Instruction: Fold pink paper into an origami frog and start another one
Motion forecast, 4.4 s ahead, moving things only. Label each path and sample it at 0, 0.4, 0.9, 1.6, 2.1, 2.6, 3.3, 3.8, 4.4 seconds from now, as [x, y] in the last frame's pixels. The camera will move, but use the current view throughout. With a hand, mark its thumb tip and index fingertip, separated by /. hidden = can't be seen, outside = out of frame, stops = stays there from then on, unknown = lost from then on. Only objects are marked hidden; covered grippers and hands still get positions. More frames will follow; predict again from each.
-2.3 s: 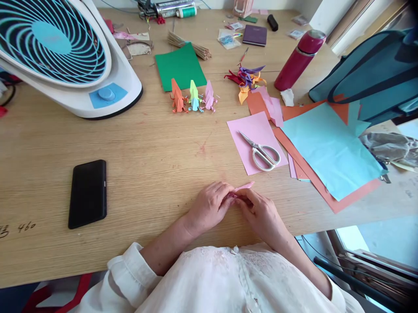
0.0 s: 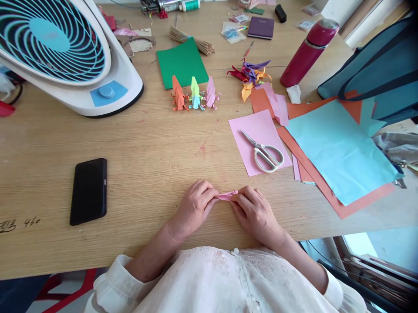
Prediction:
left hand: [219, 197]/[218, 201] [217, 196]/[216, 200] [214, 196]/[215, 199] [215, 195]/[214, 199] [210, 196]/[211, 198] [210, 196]/[220, 192] [208, 199]/[217, 199] [208, 211]/[222, 198] [210, 213]/[221, 199]
right hand: [234, 201]/[232, 204] [232, 199]/[231, 202] [231, 198]/[231, 202] [230, 197]/[232, 202] [230, 197]/[233, 202] [229, 196]/[232, 199] [230, 196]/[227, 199] [231, 196]/[226, 200] [240, 208]/[222, 199]

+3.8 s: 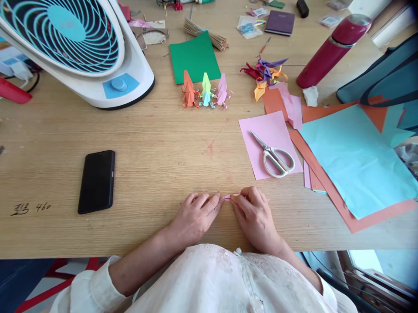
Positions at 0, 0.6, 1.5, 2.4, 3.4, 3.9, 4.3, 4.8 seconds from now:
folded pink origami paper: [229, 197] [231, 197] [230, 198] [236, 196] [240, 198] stops
left hand: [212, 212]/[227, 199] [213, 213]/[226, 201] [207, 214]/[217, 199] [222, 216]/[237, 200] [223, 218]/[235, 201] [223, 218]/[237, 203] [223, 218]/[235, 204] [236, 202]/[241, 200]
right hand: [236, 199]/[231, 203] [245, 212]/[227, 201] [243, 211]/[230, 201] [246, 213]/[230, 205] [257, 217]/[242, 203] [258, 219]/[242, 204] [255, 210]/[238, 205] [255, 210]/[237, 202]

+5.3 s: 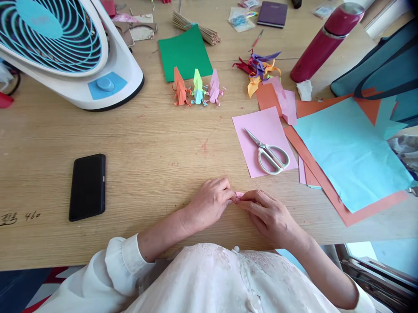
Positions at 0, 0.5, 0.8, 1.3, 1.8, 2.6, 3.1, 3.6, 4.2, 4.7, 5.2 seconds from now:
folded pink origami paper: [239, 195] [237, 196] [238, 197] [237, 196] [234, 198] [234, 197] [234, 198] [236, 197] [238, 199] [238, 190] [221, 157]
left hand: [233, 197]/[234, 201] [232, 196]/[235, 199] [233, 196]/[235, 198] [234, 195]/[234, 196] [228, 196]/[225, 195] [222, 196]/[224, 198] [220, 195]/[224, 199] [230, 197]/[224, 198] [230, 199]/[224, 198] [226, 191]/[223, 194] [228, 172]/[220, 180]
right hand: [251, 209]/[233, 203] [250, 210]/[233, 205] [252, 211]/[234, 205] [251, 209]/[234, 205] [251, 209]/[232, 202] [248, 211]/[230, 204] [249, 213]/[231, 205] [249, 213]/[231, 205] [243, 202]/[243, 197] [243, 192]/[242, 179] [221, 164]/[228, 170]

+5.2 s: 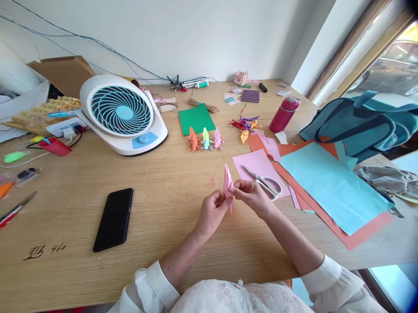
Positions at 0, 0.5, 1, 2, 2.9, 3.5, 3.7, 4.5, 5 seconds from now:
folded pink origami paper: [229, 185] [224, 188] [220, 186] [219, 188] [217, 193] [218, 196] stops
left hand: [234, 196]/[229, 205] [230, 196]/[221, 205] [227, 193]/[220, 199] [227, 195]/[221, 193] [223, 192]/[218, 201] [225, 194]/[220, 202] [227, 196]/[221, 203] [225, 194]/[219, 203] [224, 193]/[218, 203]
right hand: [229, 189]/[234, 196] [227, 189]/[231, 198] [223, 199]/[227, 206] [221, 205]/[227, 210] [222, 210]/[227, 214] [220, 206]/[229, 214] stops

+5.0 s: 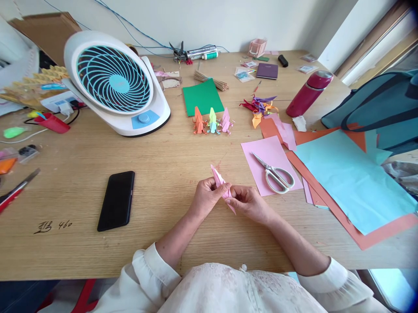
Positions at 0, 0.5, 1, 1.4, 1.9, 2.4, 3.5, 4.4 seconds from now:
folded pink origami paper: [223, 187] [221, 185] [220, 184] [218, 184] [213, 180] [213, 181] [216, 183] [234, 203]
left hand: [231, 183]/[223, 193] [230, 181]/[220, 191] [228, 179]/[218, 191] [224, 178]/[217, 188] [216, 171]/[209, 183] [219, 174]/[210, 185] [222, 176]/[213, 187] [244, 204]/[231, 208]
right hand: [224, 199]/[235, 207] [225, 201]/[234, 208] [225, 201]/[235, 209] [225, 203]/[234, 207] [226, 200]/[230, 205] [224, 209]/[233, 214] [225, 203]/[231, 210] [235, 190]/[237, 193]

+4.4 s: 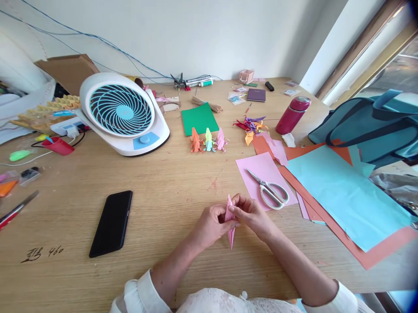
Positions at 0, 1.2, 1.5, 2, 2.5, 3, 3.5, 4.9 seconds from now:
folded pink origami paper: [231, 221] [230, 217] [231, 212] [229, 207] stops
left hand: [240, 222]/[228, 226] [233, 211]/[226, 221] [232, 206]/[232, 214] [232, 206]/[226, 208] [229, 203]/[225, 205] stops
right hand: [229, 207]/[233, 210] [233, 202]/[234, 203] [235, 198]/[238, 198] [230, 205]/[231, 196] [226, 208]/[229, 209] [228, 207]/[232, 212] stops

